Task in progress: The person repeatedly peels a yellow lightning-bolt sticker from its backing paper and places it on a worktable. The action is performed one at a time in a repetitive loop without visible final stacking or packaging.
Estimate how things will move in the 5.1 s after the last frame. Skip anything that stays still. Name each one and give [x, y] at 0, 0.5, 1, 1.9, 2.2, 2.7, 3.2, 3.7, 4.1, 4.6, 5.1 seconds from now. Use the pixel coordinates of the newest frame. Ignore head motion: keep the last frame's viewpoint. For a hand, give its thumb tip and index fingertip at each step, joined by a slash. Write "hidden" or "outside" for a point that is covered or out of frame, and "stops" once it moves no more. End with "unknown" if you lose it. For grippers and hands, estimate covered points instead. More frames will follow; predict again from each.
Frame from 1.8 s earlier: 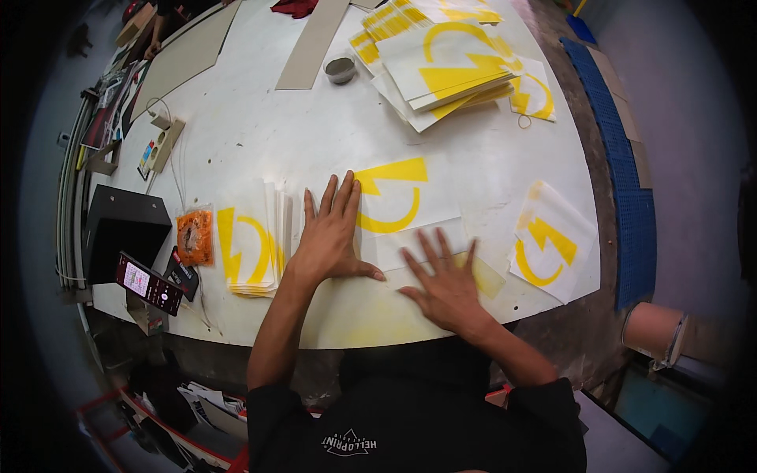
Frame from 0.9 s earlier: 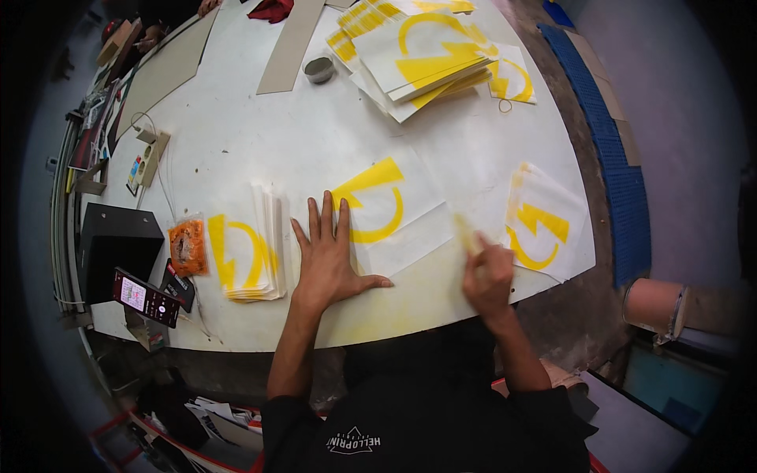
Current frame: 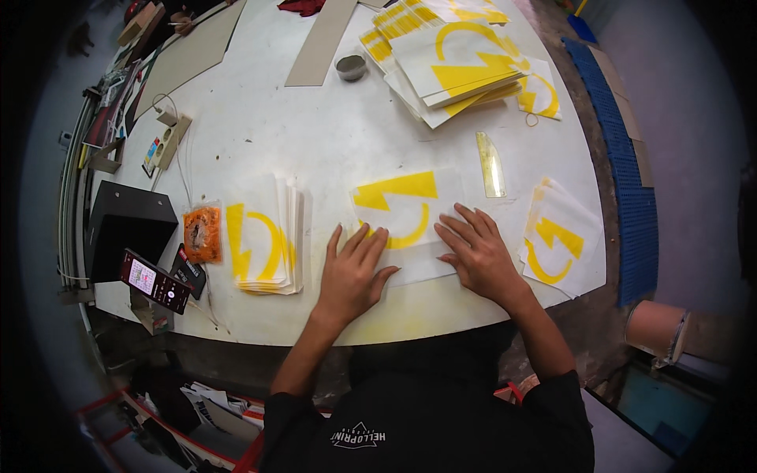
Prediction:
white paper bag with yellow lightning logo: [405, 227] [413, 242] stops
left hand: [391, 273]/[386, 231] [391, 289]/[397, 270] [392, 292]/[395, 273] [392, 293]/[395, 276] [391, 292]/[394, 275] [391, 292]/[394, 273] [392, 292]/[393, 272] [384, 297]/[384, 268] [405, 300]/[387, 265] [438, 304]/[424, 270] [415, 275]/[390, 225]
right hand: [448, 250]/[442, 225] [444, 287]/[442, 267] [441, 293]/[443, 269] [444, 290]/[444, 271] [446, 288]/[445, 271] [445, 287]/[446, 272] [445, 288]/[447, 272] [419, 293]/[417, 273] [462, 286]/[467, 260] [410, 230]/[408, 215] [403, 230]/[406, 204]

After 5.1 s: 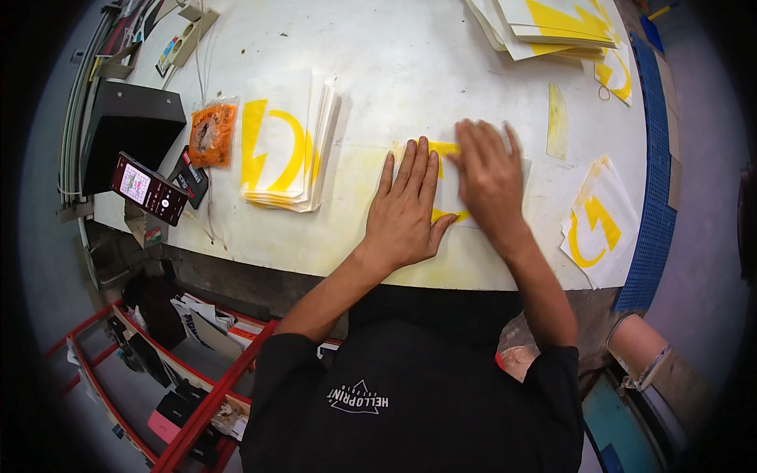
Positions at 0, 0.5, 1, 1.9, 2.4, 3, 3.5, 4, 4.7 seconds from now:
white paper bag with yellow lightning logo: [452, 184] [465, 186] [453, 184] [460, 183] [456, 187] [457, 180] [419, 138] [282, 136] [280, 149]
white paper bag with yellow lightning logo: [598, 220] [598, 220] [598, 220] [598, 220] [598, 220] [598, 220] [599, 217] [597, 215] [442, 211]
translucent yellowish plastic scraper: [557, 122] [559, 117] [523, 142] [430, 233] [439, 260] [510, 224] [528, 230] stops
left hand: [447, 218]/[433, 156] [455, 217]/[429, 159] [452, 217]/[423, 159] [463, 148]/[470, 138] [445, 193]/[457, 152] [437, 249]/[465, 179] [380, 166]/[379, 159] [274, 198]/[280, 187] [415, 209]/[420, 195]
right hand: [446, 164]/[457, 136] [554, 133]/[573, 131] [510, 174]/[518, 152] [441, 246]/[433, 232] [463, 277]/[456, 268] [517, 241]/[528, 225] [581, 261]/[593, 242] [584, 257]/[585, 249] [466, 255]/[469, 236]

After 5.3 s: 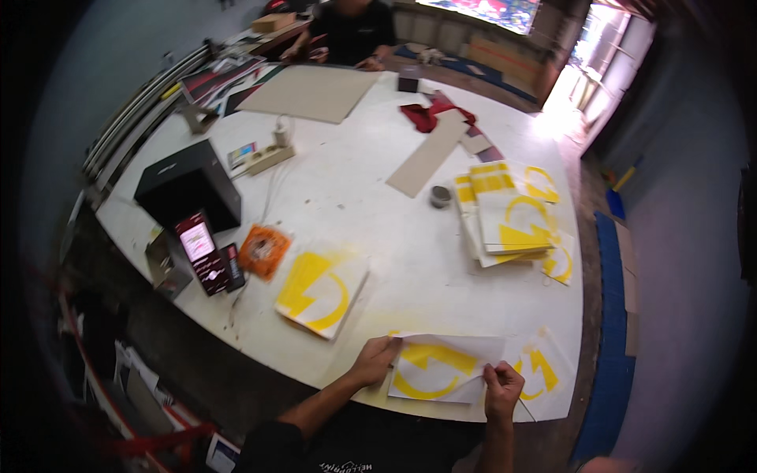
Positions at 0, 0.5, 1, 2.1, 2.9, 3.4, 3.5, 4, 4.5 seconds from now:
white paper bag with yellow lightning logo: [444, 368] [445, 365] [445, 372] [441, 377] [430, 354] [437, 365] [436, 359] [434, 357] [426, 359]
left hand: [405, 339]/[412, 345] [399, 333]/[411, 344] [409, 354]/[414, 349] [409, 357]/[417, 341] [389, 340]/[389, 327] [379, 326]/[391, 334] [380, 330]/[386, 335] [378, 334]/[375, 322] [394, 349]/[397, 346]
right hand: [487, 368]/[491, 376] [458, 383]/[459, 369] [456, 395]/[454, 383] [452, 409]/[448, 386] [460, 362]/[454, 356] [460, 367]/[441, 354] [458, 362]/[440, 351] [458, 355]/[439, 346] [449, 348]/[435, 355]

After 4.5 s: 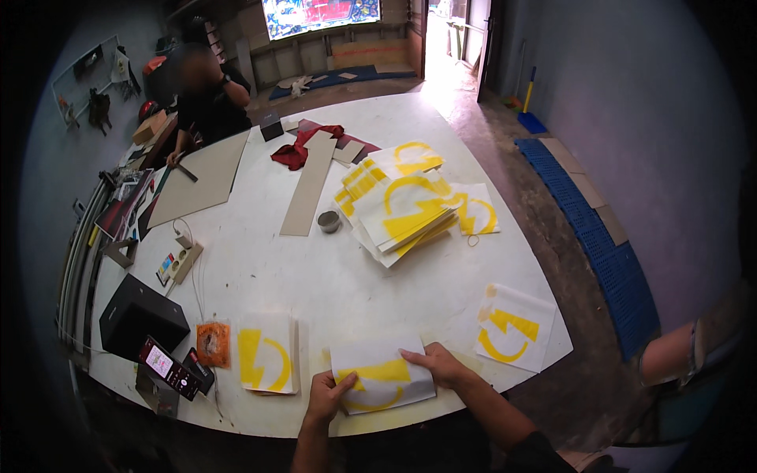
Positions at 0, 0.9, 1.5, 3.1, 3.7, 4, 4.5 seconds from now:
white paper bag with yellow lightning logo: [381, 374] [382, 346] [368, 333] [389, 341] [389, 337] [400, 341] [399, 340]
left hand: [354, 376]/[359, 372] [358, 371]/[351, 334] [362, 367]/[338, 348] [389, 386]/[387, 364] [384, 400]/[364, 368] [405, 410]/[383, 382] [394, 399]/[383, 378]
right hand: [402, 352]/[397, 363] [411, 365]/[406, 344] [401, 340]/[410, 329] [401, 379]/[396, 364] [383, 391]/[378, 371] [366, 367]/[362, 333] [368, 352]/[362, 323]

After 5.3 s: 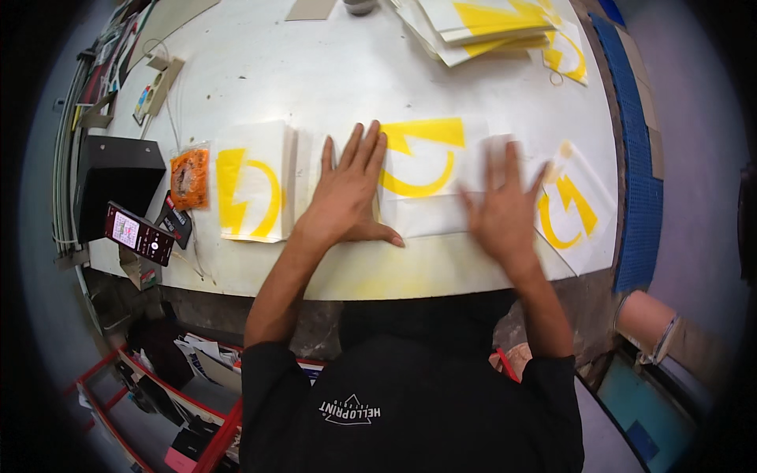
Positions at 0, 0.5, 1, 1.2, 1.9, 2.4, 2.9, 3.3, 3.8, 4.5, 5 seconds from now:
white paper bag with yellow lightning logo: [428, 176] [428, 175] [426, 178] [427, 193] [429, 183] [428, 189] [425, 189] [425, 189] [425, 187] [434, 177] [431, 182]
left hand: [397, 242]/[380, 134] [396, 235]/[389, 134] [394, 229]/[397, 203] [388, 229]/[391, 207] [370, 212]/[353, 183] [390, 229]/[398, 210] [396, 242]/[398, 219] [394, 240]/[398, 219] [373, 242]/[377, 215] [435, 254]/[426, 224] [400, 221]/[398, 199]
right hand: [449, 196]/[472, 150] [473, 238]/[491, 200] [467, 216]/[456, 201] [467, 225]/[454, 213] [469, 215]/[462, 212] [459, 232]/[455, 220] [449, 240]/[451, 223] [450, 239]/[450, 223] [409, 247]/[410, 221] [433, 201]/[442, 173] [444, 163]/[444, 144]

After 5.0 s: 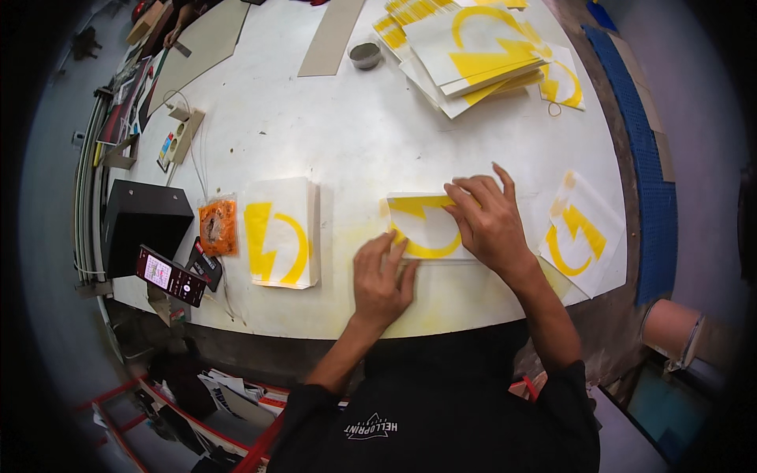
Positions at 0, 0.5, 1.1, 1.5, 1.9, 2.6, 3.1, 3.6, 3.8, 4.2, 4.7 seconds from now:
white paper bag with yellow lightning logo: [442, 227] [438, 222] [446, 249] [451, 246] [446, 244] [448, 244] [447, 247] [446, 250] [453, 250] [448, 248] [439, 250]
translucent yellowish plastic scraper: [554, 278] [554, 278] [554, 278] [554, 278] [541, 269] [524, 275] [480, 283] [477, 206] [483, 218] [414, 298] [434, 328]
left hand: [417, 264]/[414, 245] [422, 278]/[411, 245] [439, 290]/[441, 269] [435, 276]/[422, 226] [432, 277]/[410, 231] [430, 275]/[406, 230] [434, 281]/[402, 238] [437, 279]/[404, 237] [445, 282]/[418, 242] [442, 214]/[459, 215] [435, 263]/[435, 222]
right hand: [453, 208]/[451, 191] [444, 290]/[449, 258] [444, 224]/[439, 211] [434, 250]/[437, 215] [538, 281]/[555, 261] [527, 294]/[543, 279] [491, 296]/[500, 284] [485, 226]/[480, 209] [498, 229]/[498, 215] [425, 300]/[420, 288] [459, 340]/[450, 330]

